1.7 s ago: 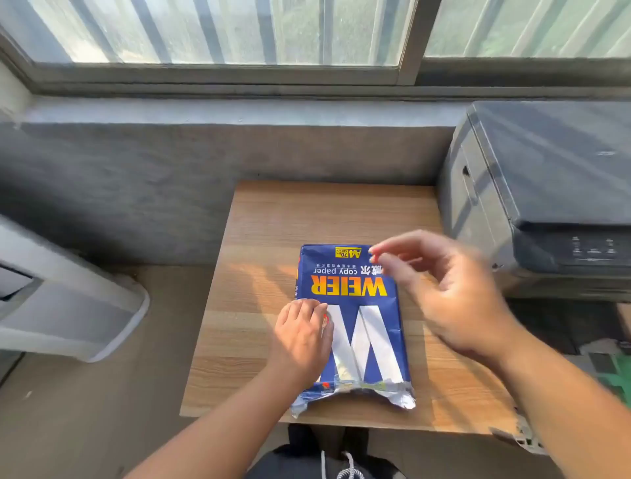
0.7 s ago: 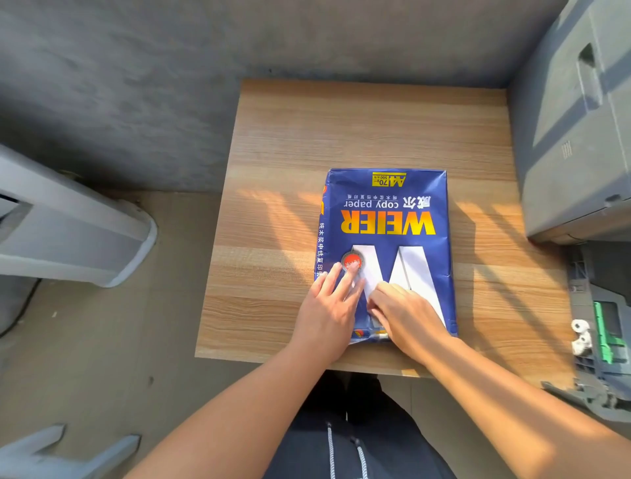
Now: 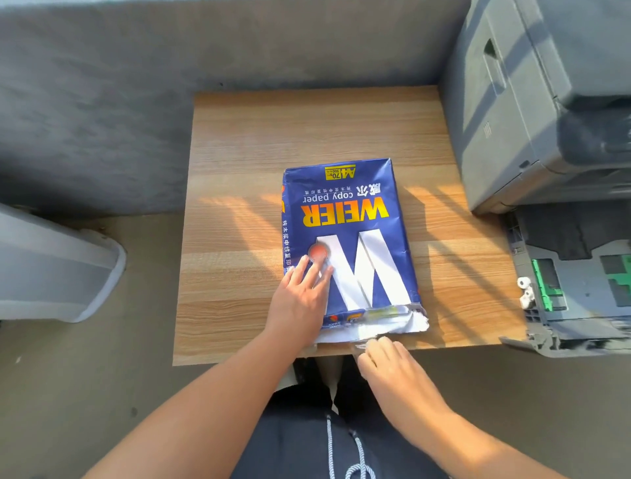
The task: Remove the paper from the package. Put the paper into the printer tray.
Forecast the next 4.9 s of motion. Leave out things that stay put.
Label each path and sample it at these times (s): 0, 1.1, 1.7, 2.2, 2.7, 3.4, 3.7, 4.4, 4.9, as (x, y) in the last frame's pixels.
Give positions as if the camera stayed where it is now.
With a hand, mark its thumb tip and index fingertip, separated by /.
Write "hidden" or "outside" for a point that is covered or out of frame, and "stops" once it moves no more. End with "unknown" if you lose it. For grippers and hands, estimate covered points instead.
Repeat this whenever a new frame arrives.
blue copy paper package: (350, 247) (345, 246) (342, 246) (343, 240) (337, 241) (326, 241) (322, 246) stops
white paper sheets: hidden (356, 329) (355, 329) (364, 341) (351, 359) (363, 400) (364, 407) outside outside
left hand: (319, 299)/(325, 268) (320, 288)/(321, 269) (315, 293)/(318, 267) (315, 286)/(319, 261) (310, 289)/(314, 265) (287, 296)/(282, 270) (304, 420)/(292, 383) outside outside/(611, 324)
right hand: (387, 374)/(372, 375) (398, 317)/(399, 308) (393, 319)/(403, 306) (420, 362)/(411, 338) (390, 342)/(391, 310) (410, 402)/(407, 353) (407, 402)/(411, 347) outside/(518, 465) outside

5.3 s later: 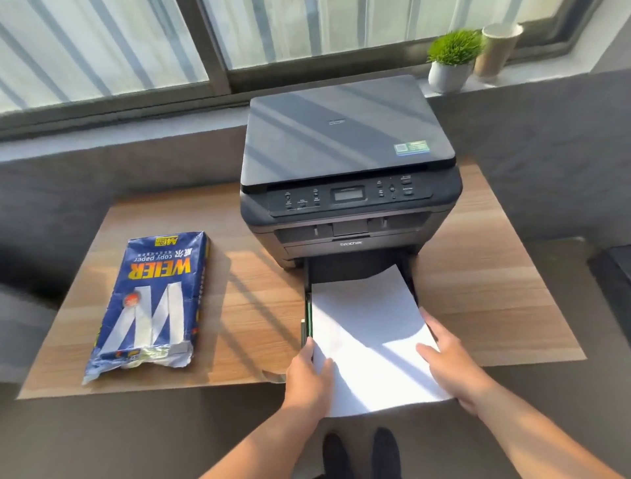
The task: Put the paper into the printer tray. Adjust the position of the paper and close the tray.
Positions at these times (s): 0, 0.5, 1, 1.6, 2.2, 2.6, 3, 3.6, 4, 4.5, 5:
white paper sheets: (373, 342) (372, 342) (369, 330) (356, 299) stops
printer paper tray: (360, 277) (360, 277) (360, 277) (360, 277) (360, 277) (351, 299) (357, 302) (358, 306) (358, 309) stops
left hand: (328, 360)/(308, 343) (330, 359)/(310, 333) (327, 344)/(310, 327) (320, 345)/(305, 328) (316, 341)/(324, 342) (312, 321)/(313, 317) (314, 324)/(312, 320) (318, 336)/(320, 314) (320, 334)/(326, 318) (308, 336)/(313, 330) (307, 335)/(312, 325)
right hand: (420, 344)/(414, 307) (416, 350)/(416, 309) (417, 335)/(417, 300) (399, 301)/(402, 272) (396, 301)/(404, 271) (408, 310)/(419, 294) (420, 321)/(418, 320) (405, 321)/(402, 320) (402, 323)/(405, 320) (415, 323)/(420, 317) (419, 324)/(419, 319)

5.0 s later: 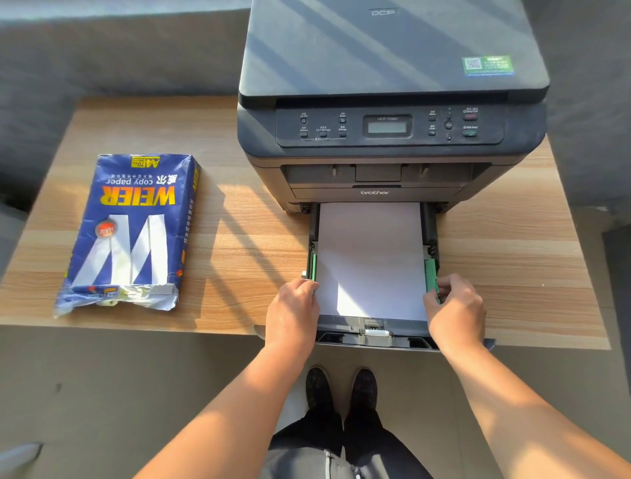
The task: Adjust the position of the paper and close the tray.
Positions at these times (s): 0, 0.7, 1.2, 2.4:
printer paper tray: (373, 279) (373, 279) (373, 280) (374, 210)
left hand: (307, 294)/(315, 282) (309, 290)/(316, 277) (321, 369)/(322, 365) (342, 245)/(332, 212)
right hand: (436, 294)/(437, 288) (431, 293)/(436, 287) (417, 366)/(418, 375) (395, 238)/(401, 215)

